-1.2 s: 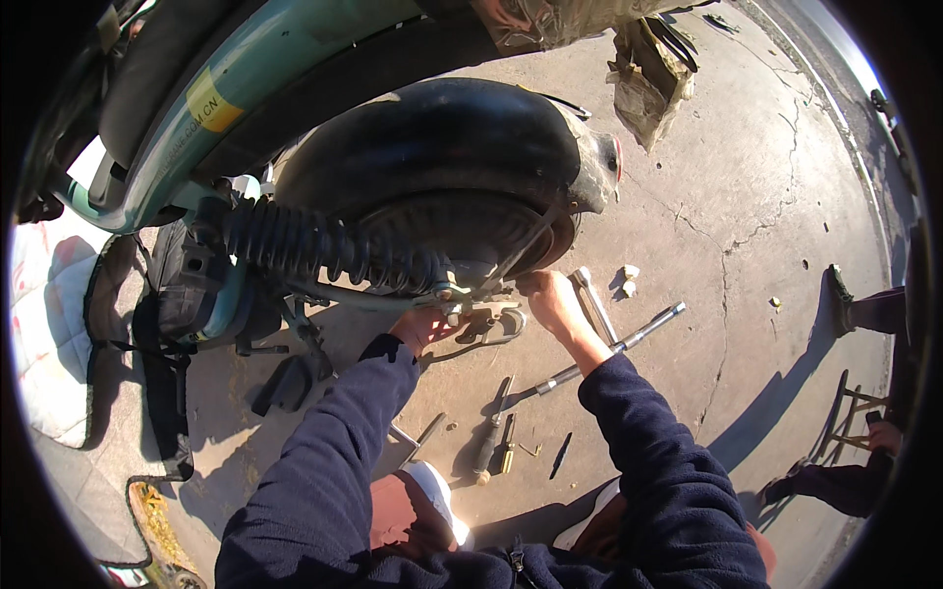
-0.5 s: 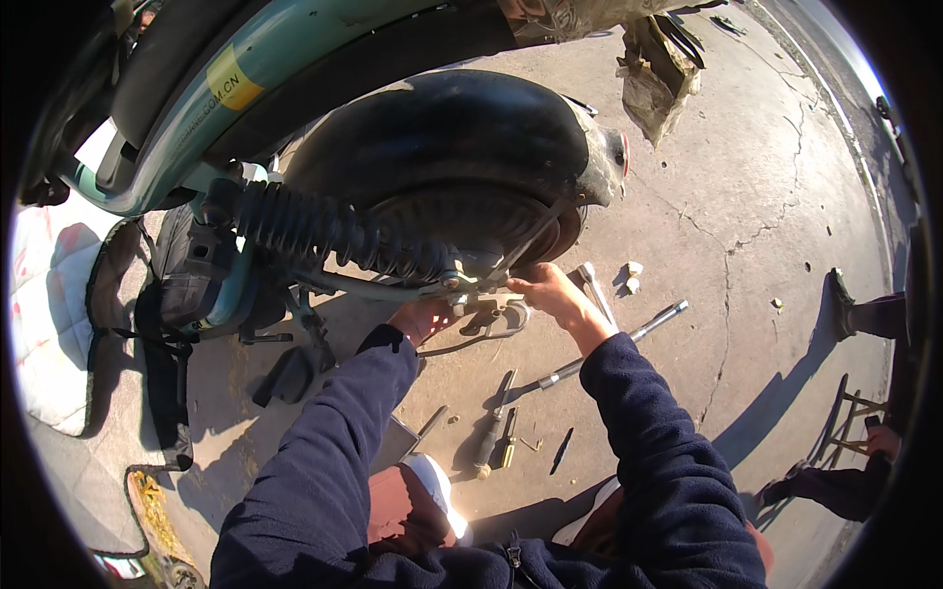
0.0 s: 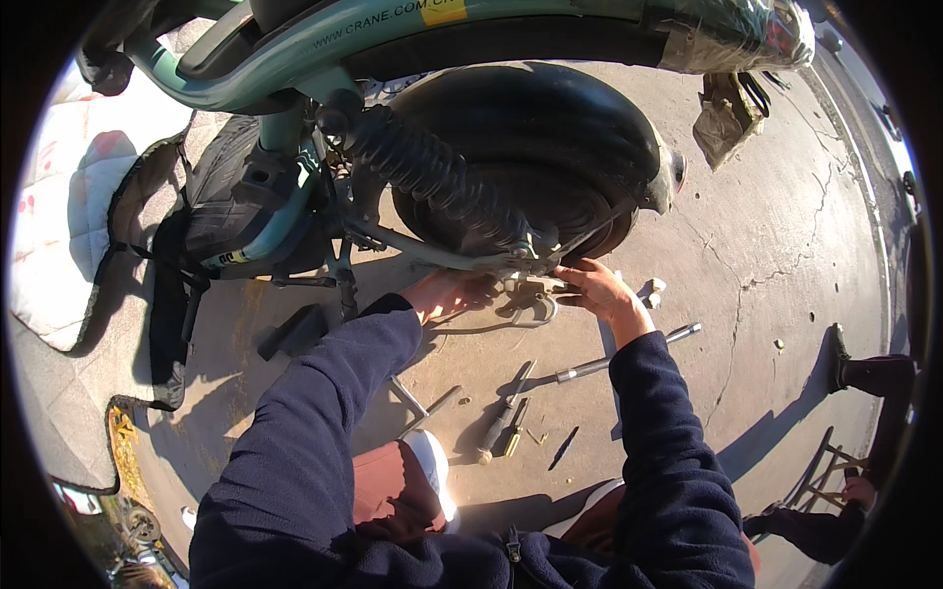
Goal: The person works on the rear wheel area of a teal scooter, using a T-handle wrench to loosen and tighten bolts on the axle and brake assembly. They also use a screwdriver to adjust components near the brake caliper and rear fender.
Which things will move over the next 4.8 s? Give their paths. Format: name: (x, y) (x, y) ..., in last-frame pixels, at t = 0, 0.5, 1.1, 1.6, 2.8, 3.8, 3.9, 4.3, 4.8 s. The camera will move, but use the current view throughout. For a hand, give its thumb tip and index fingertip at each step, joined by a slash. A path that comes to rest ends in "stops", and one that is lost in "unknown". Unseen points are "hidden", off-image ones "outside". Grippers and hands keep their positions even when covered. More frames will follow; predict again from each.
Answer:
metal T-handle wrench: (404, 393) (404, 393) (405, 396) (401, 385) (409, 364) (418, 374) stops
left hand: (480, 271)/(492, 280) (400, 411)/(400, 407) (422, 401)/(425, 394) (394, 389)/(397, 383) (390, 364)/(399, 360) (399, 372)/(410, 369) stops

